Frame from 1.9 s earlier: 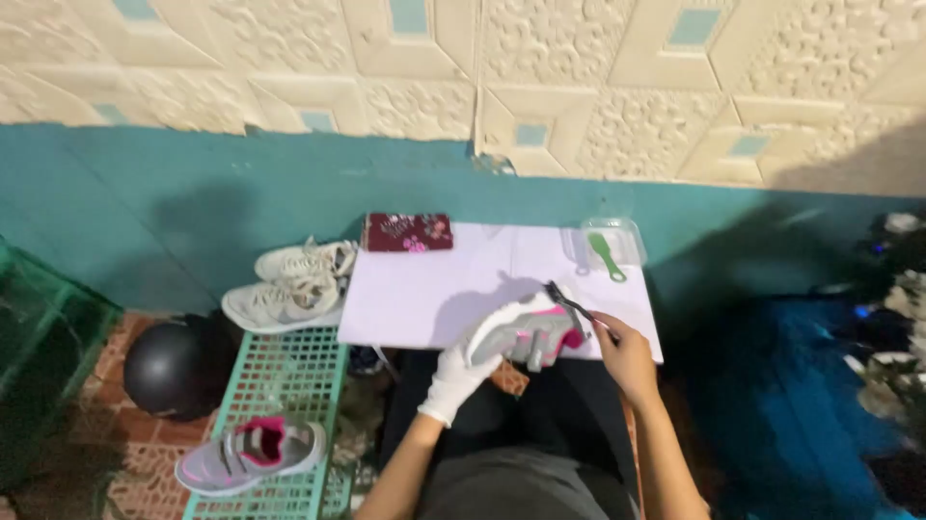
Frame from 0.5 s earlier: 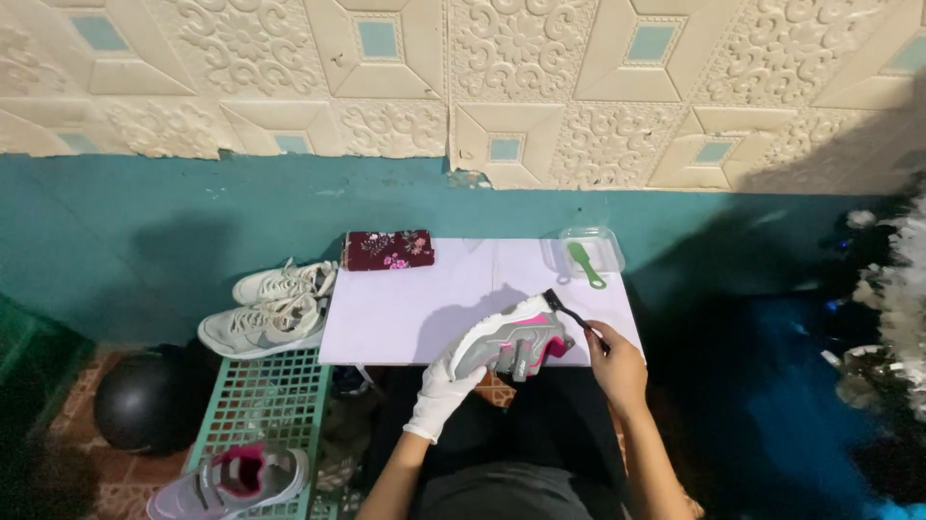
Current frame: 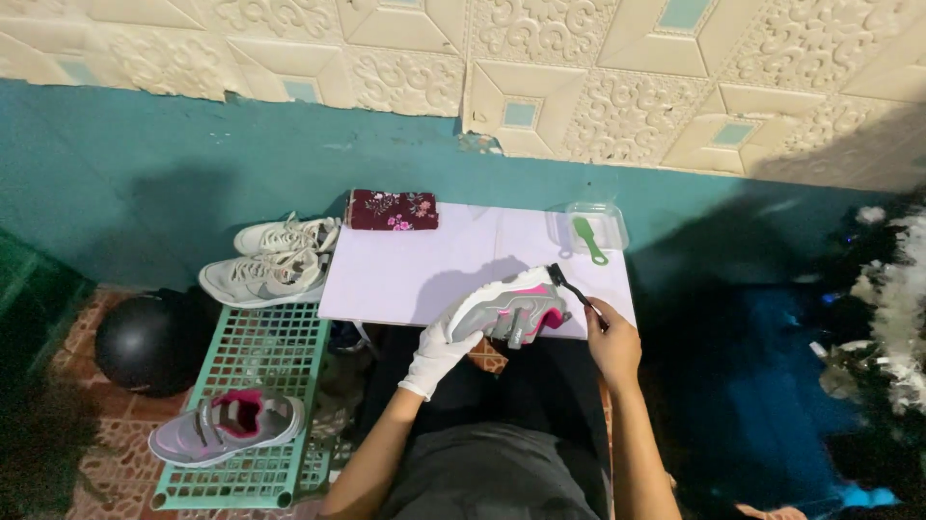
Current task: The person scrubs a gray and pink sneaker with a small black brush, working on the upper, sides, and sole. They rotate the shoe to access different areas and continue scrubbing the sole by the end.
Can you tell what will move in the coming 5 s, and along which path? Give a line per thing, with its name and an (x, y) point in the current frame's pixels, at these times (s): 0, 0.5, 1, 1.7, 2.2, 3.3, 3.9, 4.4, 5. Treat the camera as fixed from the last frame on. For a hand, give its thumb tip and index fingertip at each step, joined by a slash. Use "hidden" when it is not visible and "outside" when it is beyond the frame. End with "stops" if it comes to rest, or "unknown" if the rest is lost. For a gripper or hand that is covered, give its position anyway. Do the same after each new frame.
small black brush: (576, 292) (574, 288) (571, 288) (574, 290) (577, 294) (537, 302) (530, 298) (527, 299) (505, 306)
right hand: (590, 312)/(588, 302) (588, 307)/(585, 296) (584, 312)/(581, 299) (587, 309)/(585, 298) (593, 316)/(591, 306) (556, 322)/(553, 308) (549, 322)/(546, 306) (548, 323)/(543, 307) (533, 331)/(526, 315)

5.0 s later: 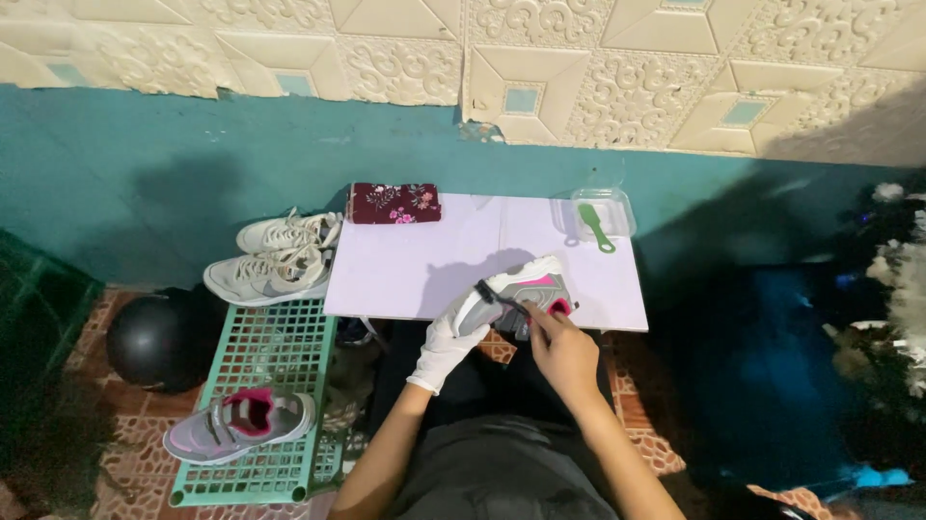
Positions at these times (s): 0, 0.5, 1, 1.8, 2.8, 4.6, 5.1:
small black brush: (506, 300) (493, 313) (486, 317) (480, 316) (495, 324) hidden hidden
right hand: (535, 326)/(529, 309) (523, 336)/(515, 320) (517, 341)/(505, 324) (512, 342)/(501, 324) (522, 344)/(511, 326) unknown

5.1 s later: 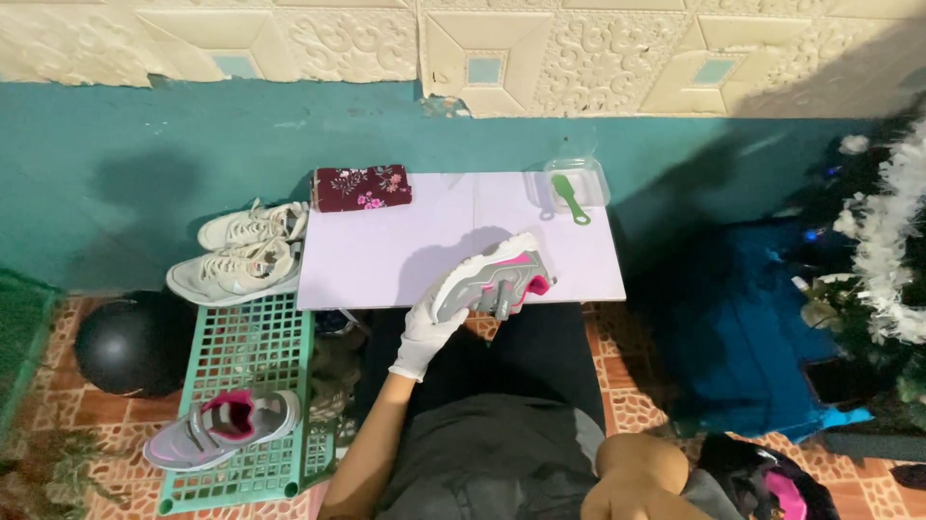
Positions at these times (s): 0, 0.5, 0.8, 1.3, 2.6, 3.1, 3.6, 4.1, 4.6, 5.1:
small black brush: hidden hidden (490, 273) (492, 277) (540, 251) (555, 252) (545, 276) (535, 288) stops
left hand: (475, 310)/(455, 280) (464, 311)/(450, 275) (472, 310)/(455, 278) (470, 307)/(452, 279) (473, 306)/(454, 279) (470, 325)/(439, 268) (441, 326)/(462, 281) (453, 314)/(458, 273) (459, 314)/(449, 262) (455, 315)/(444, 264)

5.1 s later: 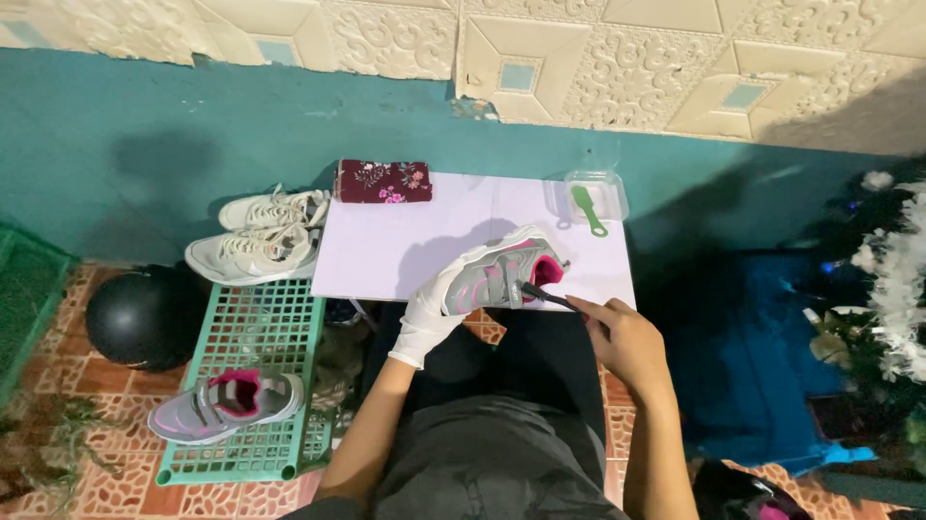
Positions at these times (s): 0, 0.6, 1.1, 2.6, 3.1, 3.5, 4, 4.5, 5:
gray and pink sneaker: (501, 272) (492, 257) stops
small black brush: (551, 298) (506, 282) (487, 286) (510, 298) (485, 292) (465, 289) (474, 308) (469, 311) (476, 302)
left hand: (469, 313)/(463, 262) (479, 308)/(450, 257) (475, 308)/(447, 257) (477, 310)/(448, 257) (476, 310)/(447, 259) (481, 301)/(444, 258) (476, 309)/(451, 259) stops
right hand: (592, 321)/(570, 303) (536, 312)/(520, 290) (519, 314)/(504, 294) (536, 330)/(523, 303) (514, 317)/(498, 296) (500, 313)/(480, 293) (511, 333)/(490, 316) (502, 338)/(485, 325) (512, 331)/(494, 310)

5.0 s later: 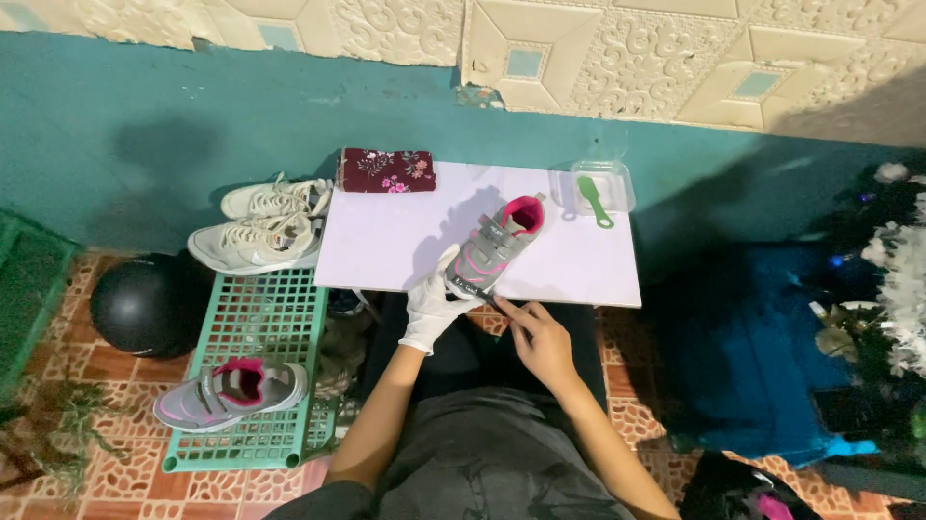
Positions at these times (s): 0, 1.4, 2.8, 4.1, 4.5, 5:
gray and pink sneaker: (493, 247) (482, 221) (495, 245) stops
small black brush: (480, 293) (499, 273) (496, 279) (515, 279) (526, 271) (527, 275)
left hand: (486, 297)/(458, 248) (460, 279)/(442, 267) (460, 261)/(450, 272) (462, 262)/(445, 265) stops
right hand: (516, 323)/(498, 302) (516, 292)/(507, 271) (529, 310)/(512, 290) (547, 310)/(530, 288) (553, 307)/(538, 280) (553, 304)/(540, 283)

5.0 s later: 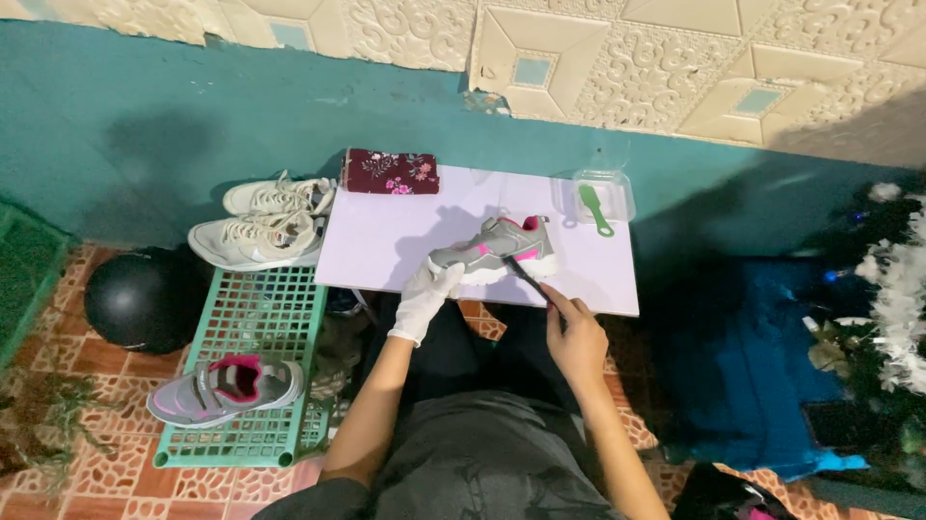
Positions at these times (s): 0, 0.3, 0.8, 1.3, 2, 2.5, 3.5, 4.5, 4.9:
small black brush: (530, 279) (514, 286) (524, 281) (534, 277) (550, 273) (555, 269) (572, 277) (573, 270) (568, 267)
right hand: (554, 308)/(542, 287) (545, 316)/(531, 296) (552, 312)/(539, 290) (562, 305)/(549, 283) (576, 301)/(564, 279) (579, 301)/(569, 277) (592, 300)/(581, 278) stops

